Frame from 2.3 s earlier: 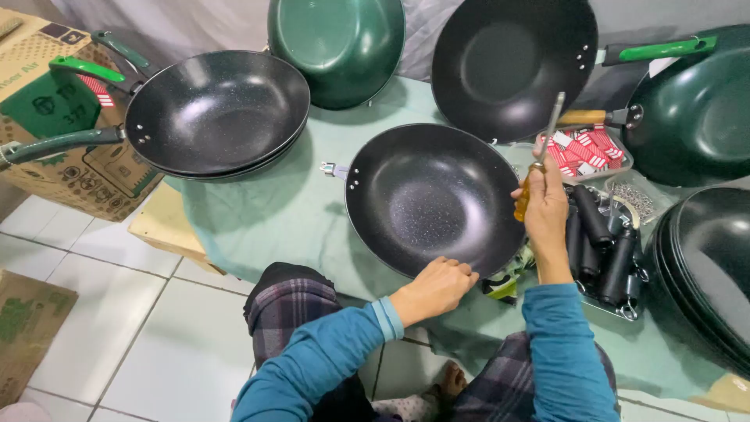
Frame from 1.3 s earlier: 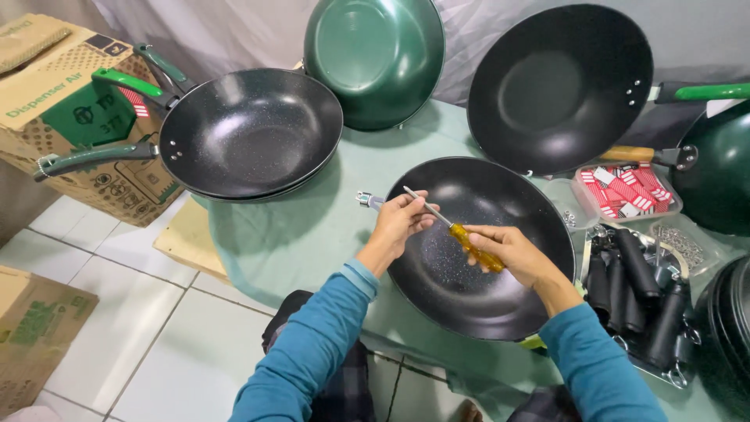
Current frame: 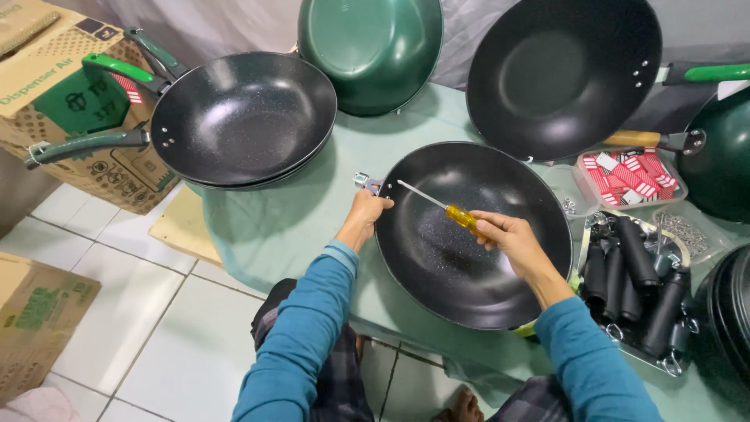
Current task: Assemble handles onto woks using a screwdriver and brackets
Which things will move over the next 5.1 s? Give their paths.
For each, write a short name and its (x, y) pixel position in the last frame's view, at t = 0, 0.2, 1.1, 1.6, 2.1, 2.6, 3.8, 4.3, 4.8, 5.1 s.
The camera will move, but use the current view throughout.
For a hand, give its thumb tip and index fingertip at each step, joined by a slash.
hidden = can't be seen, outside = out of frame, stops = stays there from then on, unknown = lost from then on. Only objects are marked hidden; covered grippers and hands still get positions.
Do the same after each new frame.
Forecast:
yellow-handled screwdriver: (449, 210) (456, 205) (456, 206) (457, 207) (457, 204) (464, 200) stops
metal handle bracket: (366, 182) (371, 170) (373, 164) (372, 162) (373, 161) (372, 163) stops
left hand: (397, 202)/(389, 193) (403, 184)/(399, 185) (401, 176)/(403, 181) (400, 168)/(400, 158) (390, 163)/(401, 156) (391, 171)/(400, 164) stops
right hand: (478, 224)/(474, 214) (484, 221)/(481, 209) (491, 226)/(485, 212) (490, 226)/(484, 212) (490, 227)/(488, 210) (499, 223)/(508, 193) (515, 221)/(522, 191) (515, 220)/(517, 198) stops

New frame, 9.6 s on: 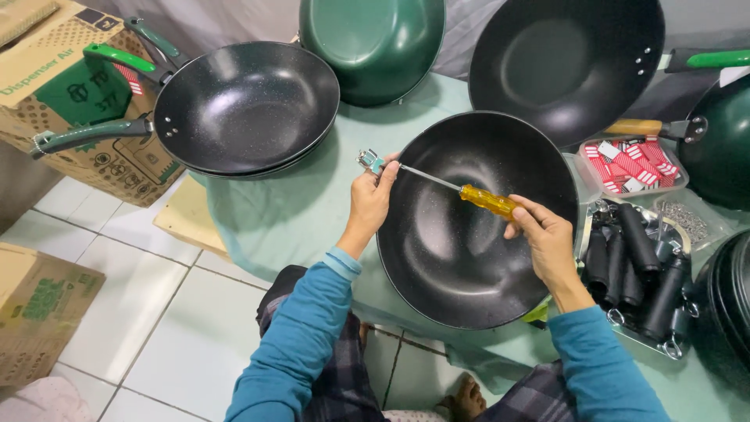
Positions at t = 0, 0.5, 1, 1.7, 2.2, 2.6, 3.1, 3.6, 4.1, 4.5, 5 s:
black wok: (477, 219) (477, 219) (476, 219) (477, 219) (477, 219) (477, 219) (478, 220) (479, 220) (477, 220) (477, 216) (478, 204)

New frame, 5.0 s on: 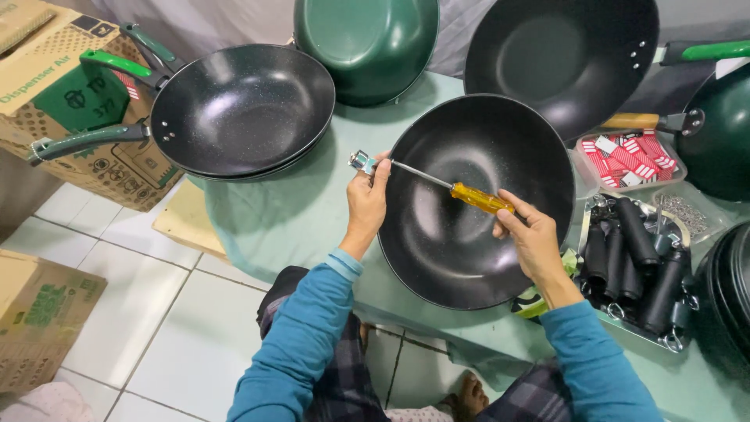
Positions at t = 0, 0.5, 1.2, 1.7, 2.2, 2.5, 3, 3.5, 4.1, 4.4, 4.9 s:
right hand: (500, 211)/(502, 190) (506, 203)/(505, 184) (508, 205)/(506, 190) (506, 205)/(503, 189) (506, 205)/(503, 191) (510, 203)/(507, 189) stops

